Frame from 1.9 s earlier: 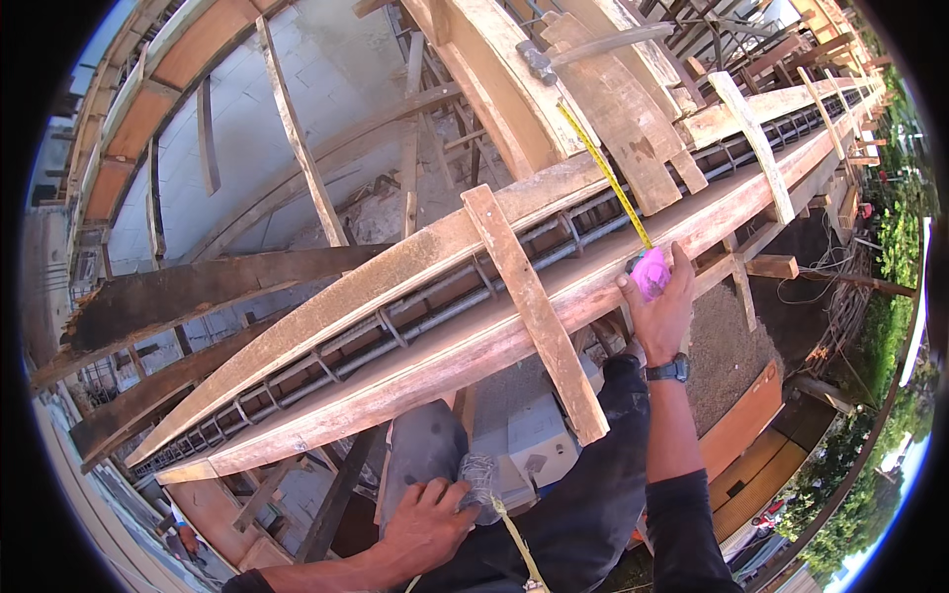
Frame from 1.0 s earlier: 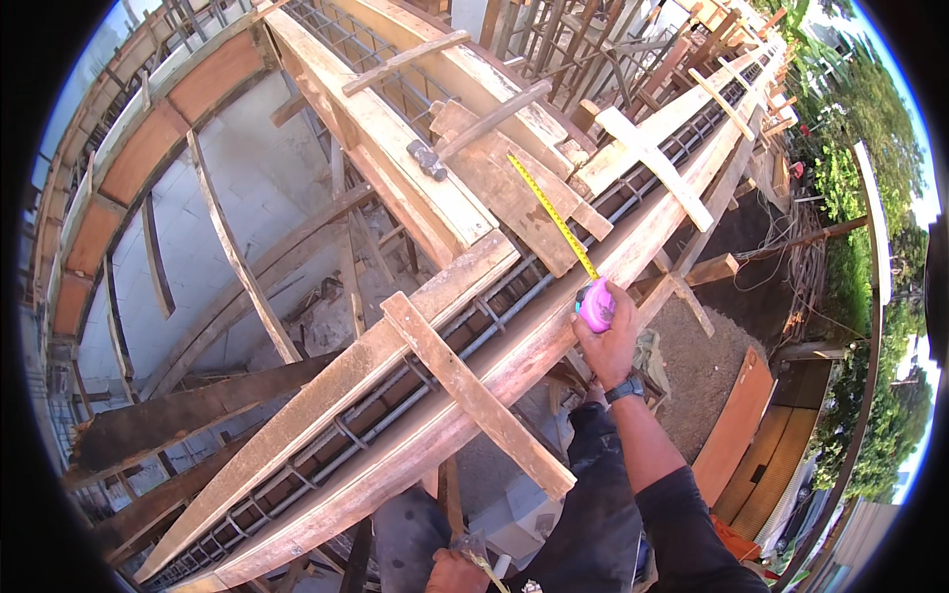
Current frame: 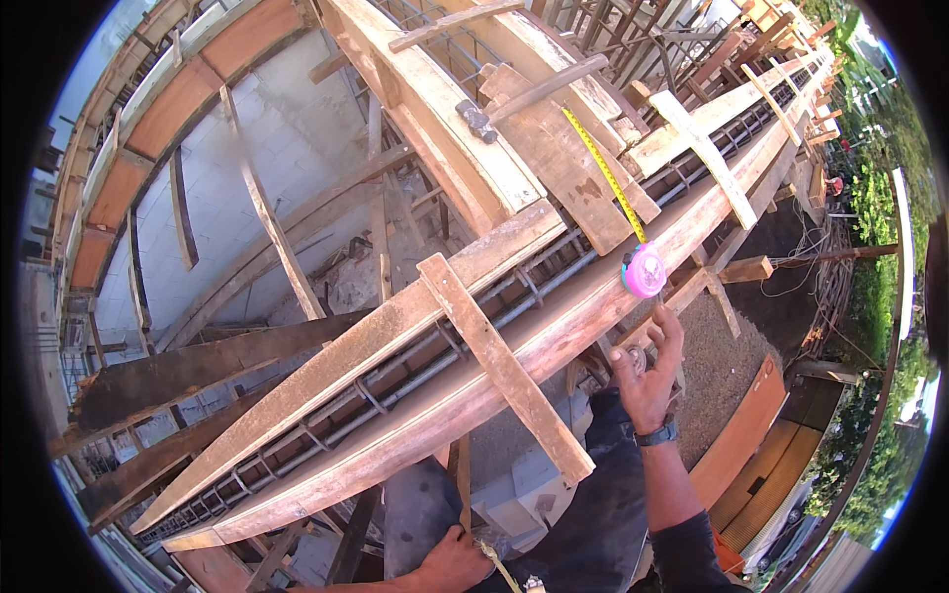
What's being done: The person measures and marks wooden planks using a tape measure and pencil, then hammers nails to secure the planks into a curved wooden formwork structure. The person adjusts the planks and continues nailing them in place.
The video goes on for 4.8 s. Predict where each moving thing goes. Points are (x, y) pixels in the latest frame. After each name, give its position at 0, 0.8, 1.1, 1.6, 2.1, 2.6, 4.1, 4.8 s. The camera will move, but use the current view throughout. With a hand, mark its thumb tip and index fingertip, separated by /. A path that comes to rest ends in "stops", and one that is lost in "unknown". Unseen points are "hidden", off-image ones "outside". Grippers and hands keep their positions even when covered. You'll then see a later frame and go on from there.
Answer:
left hand: (483, 561)/(485, 554) (478, 560)/(483, 552) (470, 563)/(477, 553) (461, 566)/(459, 561) (452, 563)/(446, 560) (442, 543)/(439, 538) (438, 567)/(441, 556) (440, 571)/(437, 572)
right hand: (609, 353)/(660, 308) (484, 526)/(475, 520) (478, 528)/(470, 520) (478, 520)/(468, 511) (471, 508)/(459, 503) (622, 355)/(633, 347) (610, 389)/(608, 384) (468, 520)/(459, 508)

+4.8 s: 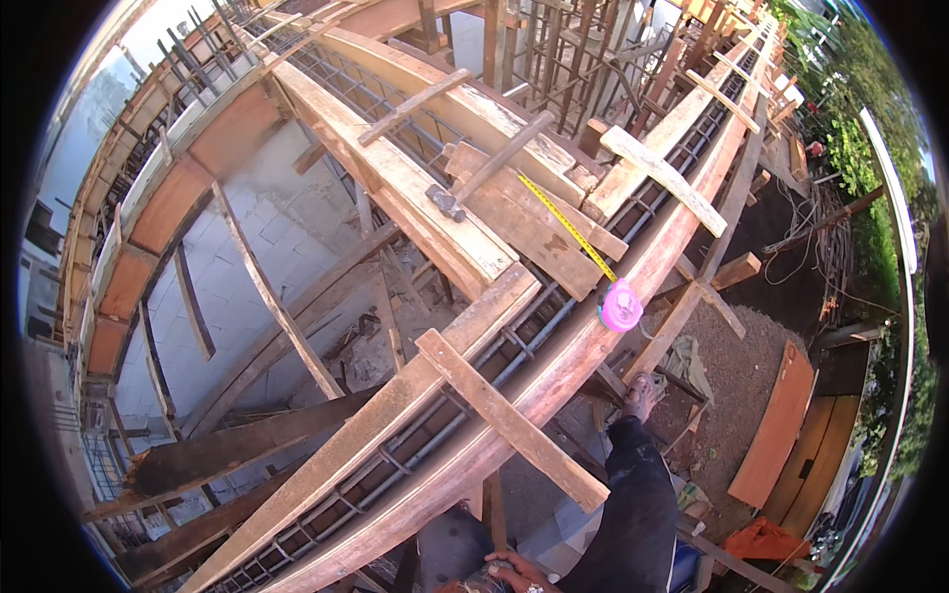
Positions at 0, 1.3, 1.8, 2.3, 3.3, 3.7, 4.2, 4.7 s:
clear plastic bottle of nails: hidden (464, 573) (470, 585) (482, 579) (477, 585) (480, 581) (482, 580) (490, 573)
left hand: outside (440, 590)/(428, 586) outside outside outside/(466, 592) outside stops
right hand: (498, 558)/(490, 549) (474, 558)/(469, 549) (473, 569)/(470, 557) (487, 568)/(482, 556) (483, 571)/(477, 558) (487, 568)/(481, 555) (492, 566)/(483, 553) (497, 561)/(486, 548)

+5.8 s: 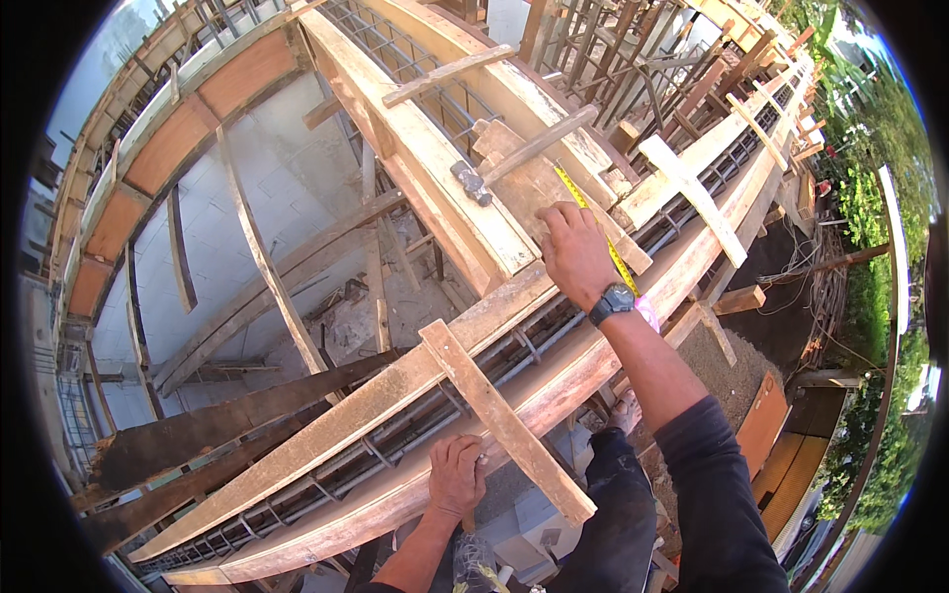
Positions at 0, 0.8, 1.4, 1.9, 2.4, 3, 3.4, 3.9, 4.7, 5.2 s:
pink tape measure: (647, 311) (635, 321) (560, 247) stops
wooden-handled hammer: (509, 163) (509, 163) (509, 163) (509, 163) (514, 155) (584, 105) (626, 371) (606, 457) (584, 470) (573, 476)
left hand: (482, 459)/(480, 446) (486, 463)/(482, 450) (484, 462)/(481, 451) (485, 465)/(483, 452) (485, 471)/(484, 454) (484, 466)/(482, 451) (483, 456)/(478, 448) (509, 441)/(507, 434) (507, 438)/(507, 431) (518, 440)/(517, 431)
right hand: (549, 237)/(543, 215) (622, 338)/(652, 300) (547, 265)/(575, 223) (551, 179)/(550, 152) (541, 166)/(538, 140) (595, 126)/(613, 118) (627, 422)/(627, 420) (591, 515)/(599, 505) (578, 526)/(590, 511) (582, 526)/(590, 507)

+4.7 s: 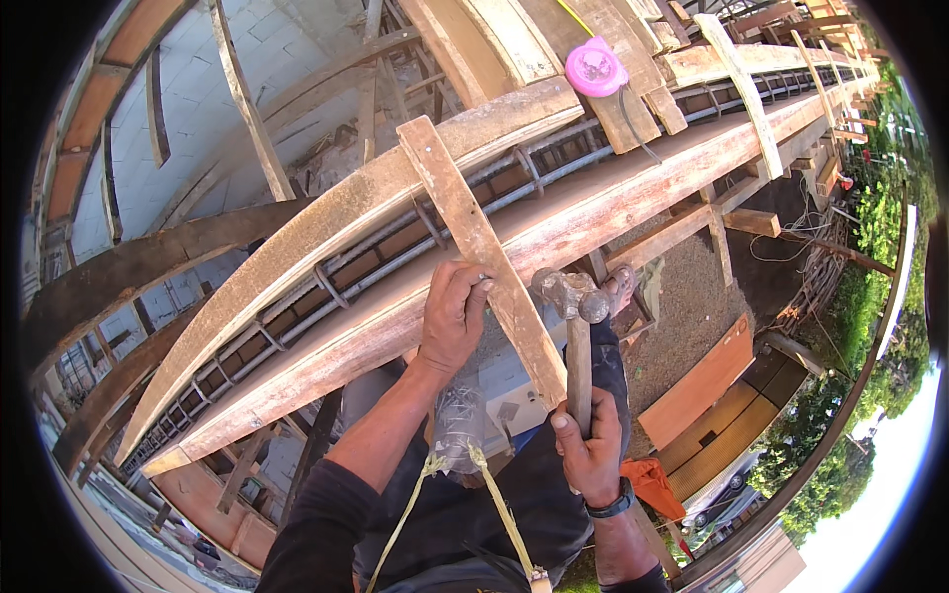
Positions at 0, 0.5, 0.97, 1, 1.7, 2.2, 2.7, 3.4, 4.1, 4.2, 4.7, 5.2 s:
wooden-handled hammer: (577, 341) (568, 344) (594, 343) (596, 343) (557, 323) (576, 330) (565, 337) (566, 349) (567, 351) (569, 347) (561, 331) (567, 346)
small metal nail: (486, 280) (504, 284) (524, 281) (524, 282) (514, 281) (510, 287) (507, 288) (508, 287) (498, 281) (498, 280) (505, 279) (509, 280)
left hand: (488, 283)/(490, 274) (500, 288)/(501, 276) stops
right hand: (557, 414)/(571, 396) (562, 415)/(574, 391) (581, 407)/(581, 387) (583, 405)/(583, 388) (560, 385)/(569, 372) (569, 393)/(572, 384) (561, 402)/(573, 377) (559, 406)/(575, 382) (559, 408)/(563, 401) (560, 406)/(565, 398) (557, 402)/(567, 382) (559, 400)/(578, 370)

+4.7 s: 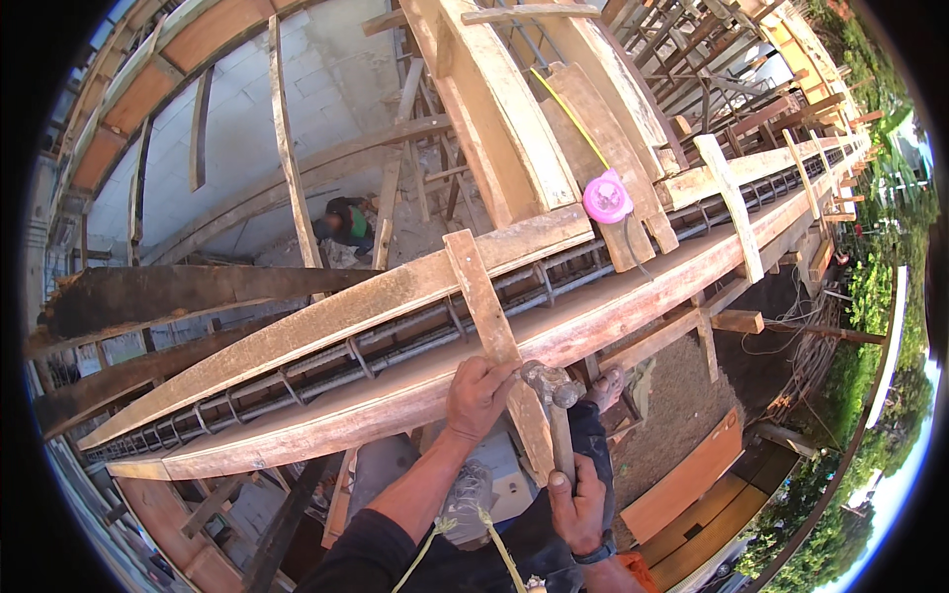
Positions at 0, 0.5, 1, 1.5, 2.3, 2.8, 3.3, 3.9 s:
wooden-handled hammer: (559, 418) (564, 430) (551, 430) (566, 431) (557, 419) (614, 362) (553, 412) (568, 397)
right hand: (552, 476)/(561, 461) (554, 473)/(571, 451) (552, 475)/(568, 455) (556, 473)/(570, 453) (558, 468)/(574, 444) (601, 421)/(602, 412) (564, 467)/(579, 444) (577, 450)/(587, 432)

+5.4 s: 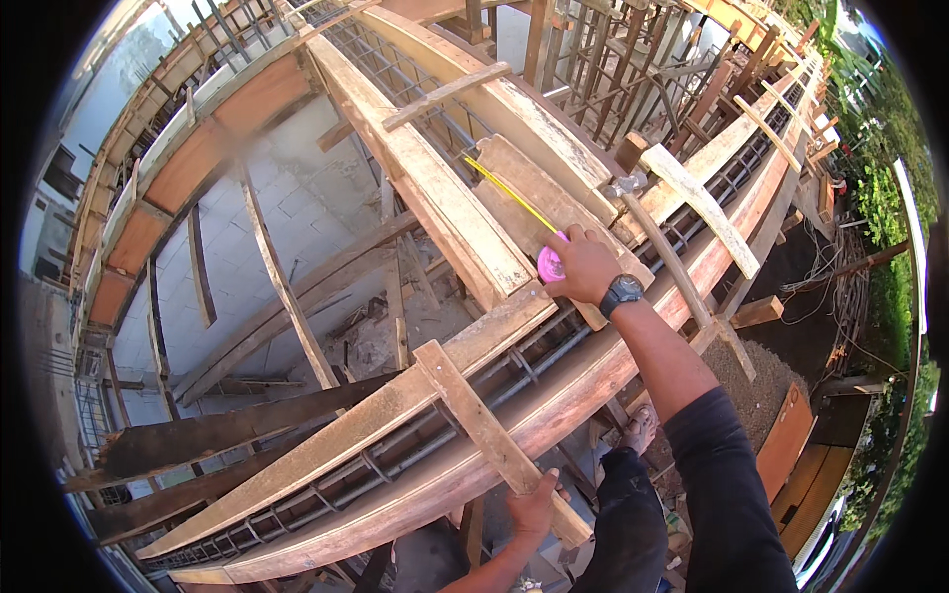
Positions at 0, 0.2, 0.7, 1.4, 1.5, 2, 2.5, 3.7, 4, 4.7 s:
pink tape measure: (553, 262) (565, 258) (589, 503) (590, 528) (565, 535) (602, 328) (625, 315) (607, 328) (608, 332) (651, 299)
left hand: (554, 471)/(549, 479) (560, 468)/(554, 477) (564, 464)/(561, 471) (526, 483)/(520, 483) (506, 511)/(503, 499) (415, 344)/(403, 345) (413, 364)/(403, 367) (428, 373)/(393, 376) (423, 377)/(389, 382) (424, 381)/(390, 387)
right hand: (552, 289)/(548, 243) (560, 279)/(562, 232) (587, 502)/(592, 467) (578, 537)/(583, 497) (555, 541)/(560, 502) (584, 338)/(590, 303) (590, 334)/(619, 291) (582, 350)/(604, 308) (582, 358)/(601, 310) (636, 327)/(631, 282)

